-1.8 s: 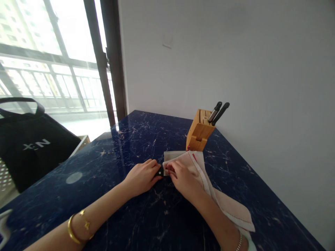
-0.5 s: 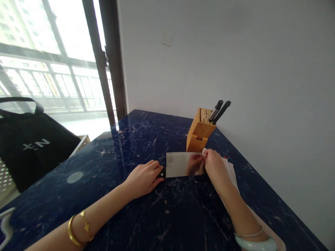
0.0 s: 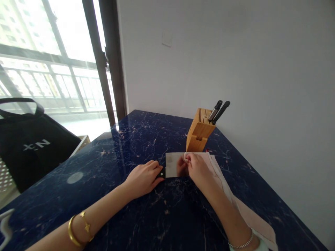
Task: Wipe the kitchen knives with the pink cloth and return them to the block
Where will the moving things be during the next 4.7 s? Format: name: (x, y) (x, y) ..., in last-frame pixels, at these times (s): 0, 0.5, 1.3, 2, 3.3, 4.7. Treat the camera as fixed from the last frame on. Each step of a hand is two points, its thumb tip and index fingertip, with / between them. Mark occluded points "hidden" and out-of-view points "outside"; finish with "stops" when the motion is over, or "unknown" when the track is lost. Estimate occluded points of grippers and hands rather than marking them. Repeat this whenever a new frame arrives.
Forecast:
black-handled steel cleaver: (177, 165) (177, 164) (175, 158) (175, 159) (177, 165) (177, 160)
pink cloth: (229, 193) (226, 195) (214, 194) (215, 194) (231, 190) (213, 198)
right hand: (190, 161)/(186, 161) (190, 170)/(187, 166) (170, 171)/(166, 172) (177, 174)/(171, 177) (198, 158)/(195, 156) (172, 178)/(167, 181)

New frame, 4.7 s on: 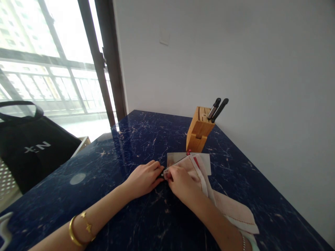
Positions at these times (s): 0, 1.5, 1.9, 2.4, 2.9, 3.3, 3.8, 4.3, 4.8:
black-handled steel cleaver: (177, 159) (177, 159) (177, 163) (177, 163) (178, 165) (177, 165) (173, 162) (166, 161) (155, 153)
pink cloth: (214, 196) (214, 196) (227, 195) (235, 196) (226, 196) (223, 189) (227, 194) (210, 197) (204, 183)
left hand: (164, 178)/(165, 171) (164, 178)/(165, 171) (163, 177)/(164, 170) (162, 176)/(163, 170) (164, 178)/(164, 170) (163, 177)/(163, 170) (160, 173)/(160, 168) (150, 168)/(152, 164) (142, 158)/(140, 163)
right hand: (172, 177)/(167, 180) (172, 176)/(168, 178) (190, 175)/(185, 174) (195, 166)/(190, 163) (189, 157)/(186, 157) (202, 158)/(200, 158) (188, 170)/(185, 170) (194, 171)/(195, 164) (210, 188)/(203, 180)

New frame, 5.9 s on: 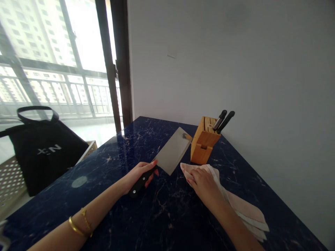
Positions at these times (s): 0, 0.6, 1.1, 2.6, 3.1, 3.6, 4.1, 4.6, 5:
black-handled steel cleaver: (168, 157) (163, 146) (155, 147) (134, 157) (138, 158) (145, 162) (147, 165) stops
pink cloth: (222, 193) (210, 195) (210, 197) (213, 193) (216, 185) (214, 197) (208, 198) (208, 196) (193, 187)
left hand: (156, 161)/(158, 175) (163, 166)/(169, 168) (164, 167)/(170, 169) (148, 155)/(148, 165) (151, 158)/(152, 172) (161, 163)/(161, 171) (163, 169)/(162, 180) (163, 168)/(162, 179) (163, 167)/(164, 163)
right hand: (190, 178)/(188, 176) (178, 177)/(174, 177) (169, 182)/(169, 178) (198, 179)/(194, 180) (209, 167)/(211, 168) (180, 174)/(176, 169) (179, 178)/(174, 172) (178, 180)/(173, 166) (193, 199)/(189, 194)

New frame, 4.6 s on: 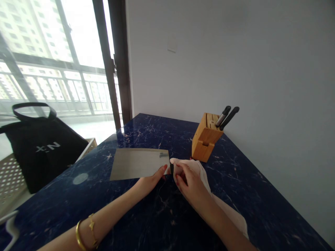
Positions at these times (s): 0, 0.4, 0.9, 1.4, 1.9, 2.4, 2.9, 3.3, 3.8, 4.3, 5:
pink cloth: (211, 193) (195, 183) (203, 178) (216, 184) (215, 185) (215, 185) (214, 185) (215, 185) stops
left hand: (165, 165)/(164, 176) (165, 164)/(166, 160) (165, 164)/(166, 163) (166, 167)/(169, 168) (167, 166)/(172, 171) (167, 168)/(170, 178) (167, 167)/(167, 178) (167, 167)/(167, 178) (167, 168)/(167, 179) stops
right hand: (181, 177)/(175, 164) (195, 196)/(192, 191) (210, 181)/(200, 179) (183, 168)/(180, 166) (179, 170)/(178, 168) (180, 171)/(178, 169) (178, 175)/(176, 172) (180, 172)/(178, 169) (181, 171)/(179, 169) stops

